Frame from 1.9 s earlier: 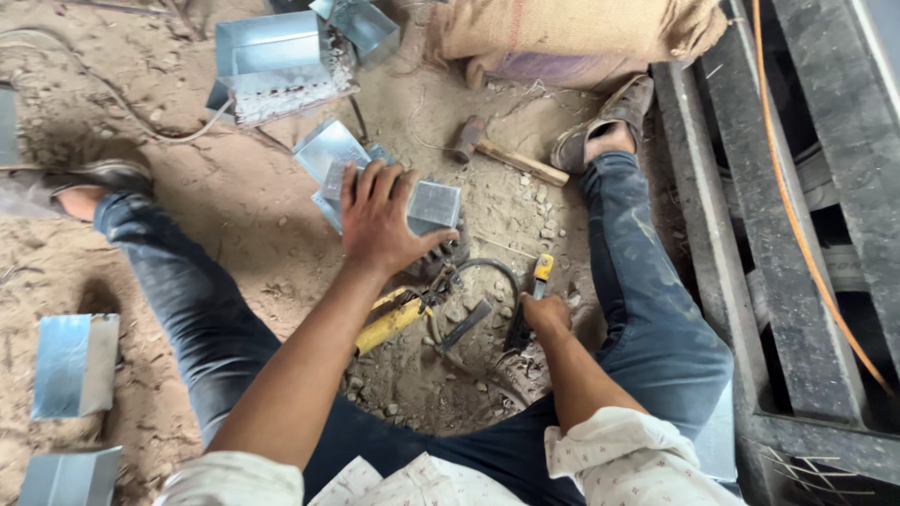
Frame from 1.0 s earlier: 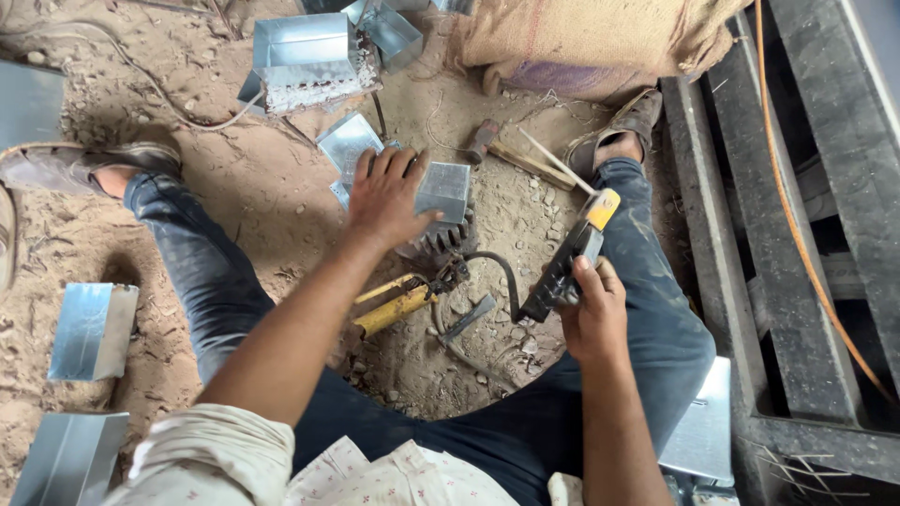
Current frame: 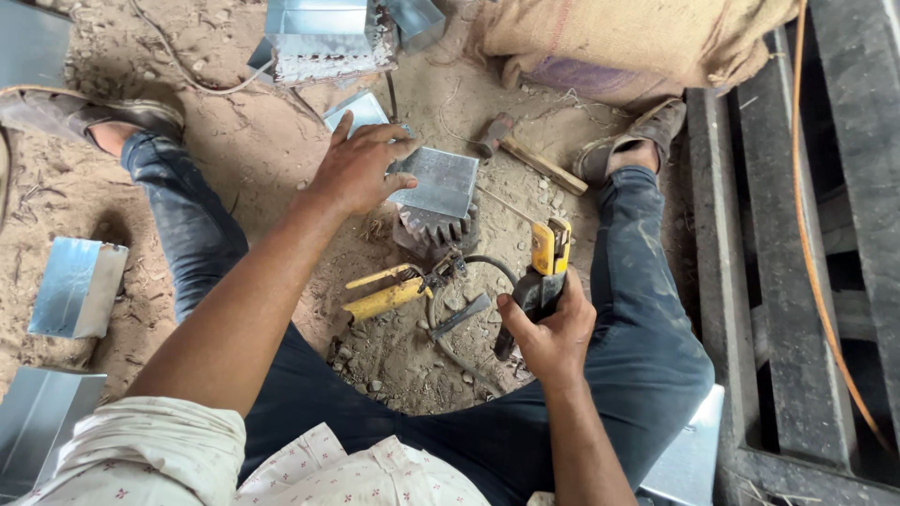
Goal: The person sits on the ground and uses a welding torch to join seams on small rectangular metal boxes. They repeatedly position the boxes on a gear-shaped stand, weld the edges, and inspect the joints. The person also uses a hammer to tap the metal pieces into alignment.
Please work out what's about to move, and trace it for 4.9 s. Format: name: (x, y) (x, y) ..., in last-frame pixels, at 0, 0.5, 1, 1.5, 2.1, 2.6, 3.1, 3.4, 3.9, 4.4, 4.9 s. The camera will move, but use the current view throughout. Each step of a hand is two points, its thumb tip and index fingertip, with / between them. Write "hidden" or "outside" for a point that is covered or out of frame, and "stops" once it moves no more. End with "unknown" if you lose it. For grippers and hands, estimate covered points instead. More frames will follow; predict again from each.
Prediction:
left hand: (412, 191)/(417, 146) (405, 189)/(417, 148) (406, 189)/(419, 149) (406, 188)/(419, 145) (404, 189)/(418, 147) (405, 188)/(420, 147) (405, 189)/(418, 148) (407, 181)/(416, 145) (404, 188)/(418, 146) (409, 170)/(420, 147) (406, 187)/(418, 148)

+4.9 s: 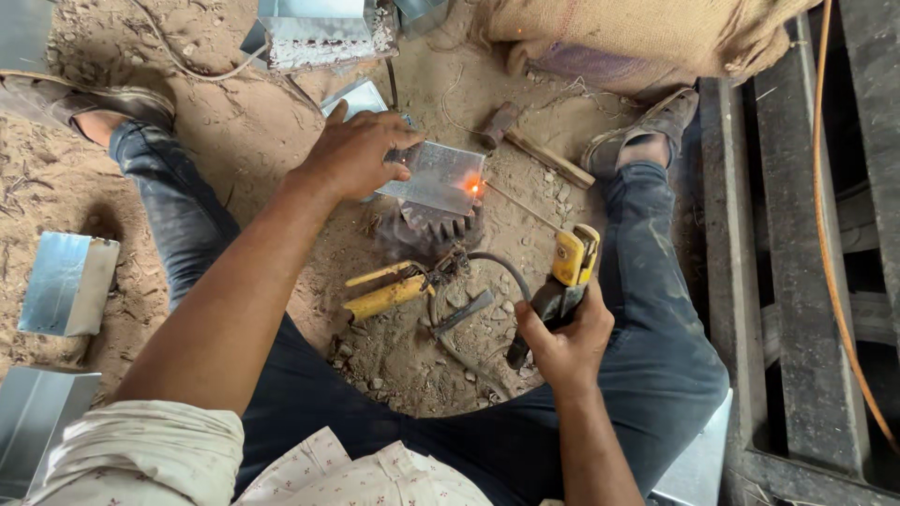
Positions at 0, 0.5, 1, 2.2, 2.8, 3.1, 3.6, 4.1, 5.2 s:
right hand: (523, 301)/(550, 289) (518, 298)/(543, 286) (517, 297)/(541, 282) (523, 300)/(546, 285) (519, 298)/(546, 285) (522, 301)/(546, 287) (537, 316)/(559, 281) (531, 299)/(559, 288) (542, 298)/(563, 270)

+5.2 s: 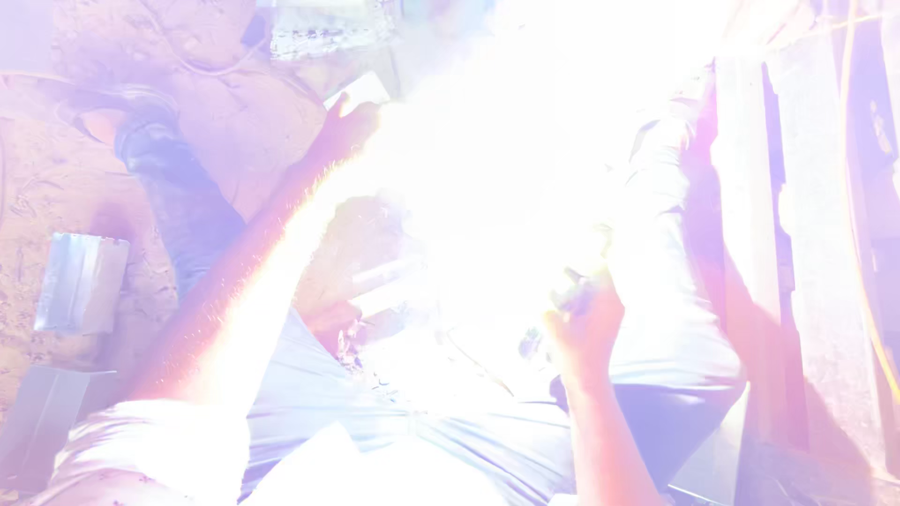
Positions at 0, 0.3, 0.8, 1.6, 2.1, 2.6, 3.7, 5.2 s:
yellow and black welding electrode holder: (577, 291) (581, 281) (572, 280) (565, 282) (586, 276) (570, 267) (581, 267) (603, 268)
left hand: (411, 172)/(423, 136) (409, 177)/(424, 132) (404, 177)/(427, 136) (409, 180)/(424, 136) (404, 179)/(425, 113) (406, 179)/(428, 113) (407, 181)/(428, 118) (408, 171)/(431, 129)
right hand: (550, 293)/(571, 264) (539, 290)/(571, 278) (533, 292)/(561, 281) (530, 295)/(554, 280) (546, 283)/(575, 270) (534, 276)/(560, 262) (544, 275)/(571, 262) (564, 272)/(592, 262)

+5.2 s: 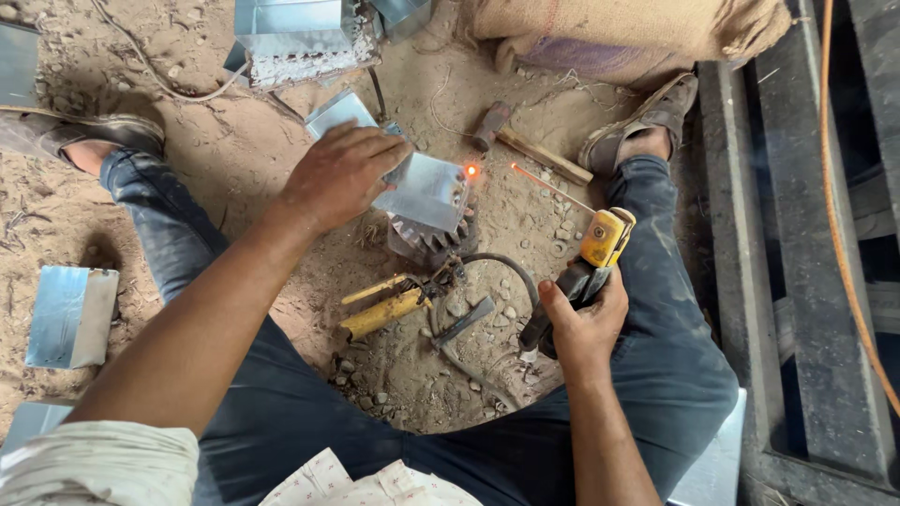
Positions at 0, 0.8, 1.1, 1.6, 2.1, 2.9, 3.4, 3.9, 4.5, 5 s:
open rectangular sheet-metal box: (411, 187) (402, 197) (409, 195) (403, 209) (394, 196) (402, 194) stops
yellow and black welding electrode holder: (584, 275) (632, 306) (665, 312) (584, 301) (543, 253) (533, 279) (540, 280) (536, 267) (519, 286) (523, 290)
left hand: (390, 190)/(409, 148) (415, 237)/(415, 232) (410, 193)/(409, 194) (415, 245)/(417, 239) (417, 231)/(420, 223) (395, 247)/(393, 217) (356, 295)/(356, 262) (371, 310)/(378, 288) stops
right hand: (546, 282)/(573, 270) (544, 280)/(567, 270) (544, 281)/(567, 269) (548, 269)/(551, 269) (532, 249)/(538, 256) (543, 265)/(568, 262) (555, 283)/(567, 285) (545, 273)/(565, 260) (533, 246)/(566, 228) (480, 332)/(461, 319)

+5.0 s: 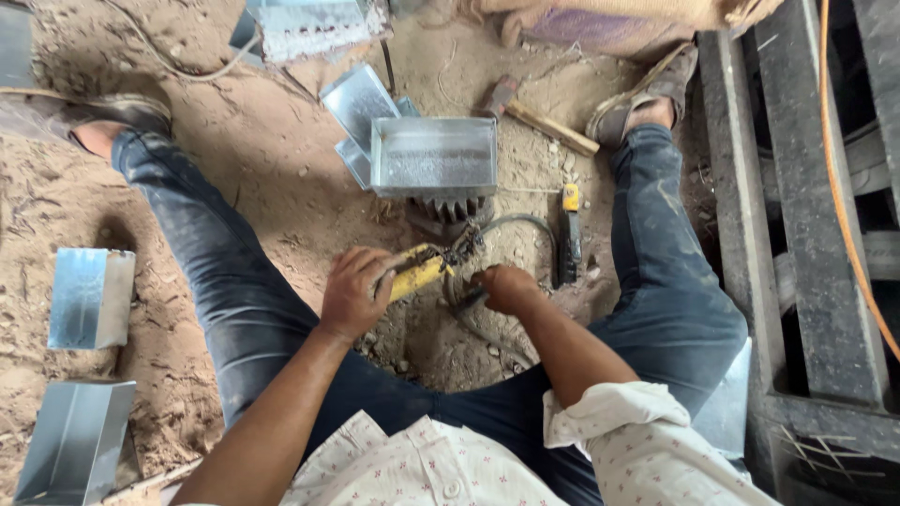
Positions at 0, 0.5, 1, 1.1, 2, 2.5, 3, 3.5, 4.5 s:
open rectangular sheet-metal box: (433, 156) (433, 156) (433, 156) (433, 156) (433, 156) (433, 156) (430, 151) (435, 148) (457, 139)
flat steel chisel: (471, 298) (469, 289) (469, 292) (472, 291) (459, 273) (471, 269) (536, 188) (575, 165) (528, 171)
left hand: (393, 273)/(399, 258) (395, 274)/(401, 263) (394, 279)/(406, 268) (399, 279)/(409, 261) (453, 302)/(440, 288) (454, 273)/(446, 266) (429, 211)/(426, 89) (416, 203)/(426, 96) (415, 173)/(455, 83)
right hand: (496, 297)/(476, 285) (477, 292)/(481, 299) (489, 299)/(489, 292) (483, 304)/(485, 293) (469, 285)/(467, 264) (501, 272)/(494, 253) (548, 207)/(548, 195) (574, 197)/(577, 178) (530, 204)/(533, 169)

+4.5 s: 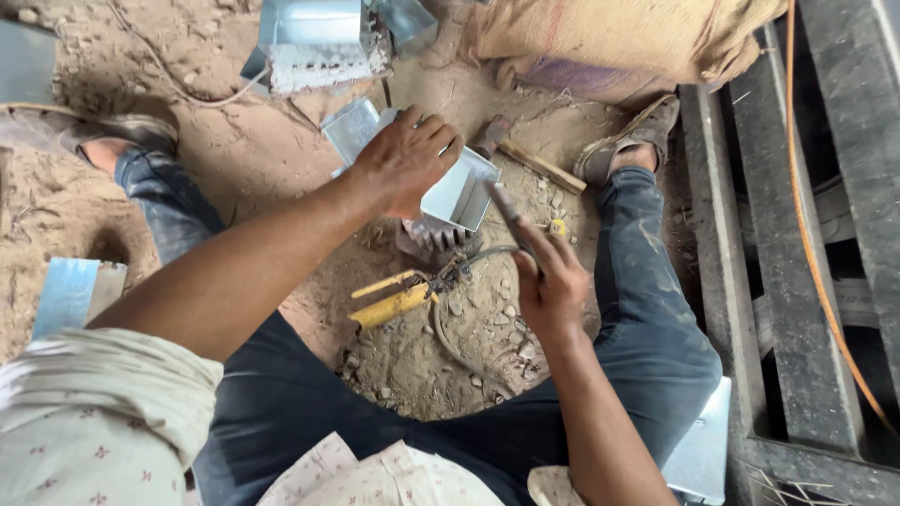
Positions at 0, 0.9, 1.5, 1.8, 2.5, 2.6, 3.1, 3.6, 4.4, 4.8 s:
open rectangular sheet-metal box: (447, 184) (444, 180) (433, 208) (413, 217) (425, 183) (428, 187) (427, 192) (432, 197) (421, 180) (419, 183)
flat steel chisel: (510, 218) (536, 213) (580, 209) (581, 204) (579, 215) (561, 224) (504, 140) (548, 181) (473, 327) (473, 327)
left hand: (406, 214)/(448, 134) (408, 221)/(441, 132) (430, 254)/(424, 166) (418, 234)/(425, 190) (404, 203)/(418, 162) (399, 196)/(422, 162) (398, 195)/(421, 166) (395, 200)/(421, 170) (401, 197)/(417, 155) (401, 201)/(414, 159)
right hand: (514, 248)/(517, 215) (531, 237)/(539, 205) (572, 230)/(594, 203) (576, 225)/(589, 204) (560, 226)/(565, 217) (539, 232)/(553, 222) (490, 151)/(514, 134) (527, 190)/(543, 183) (542, 265)/(569, 275) (575, 242)/(566, 253)

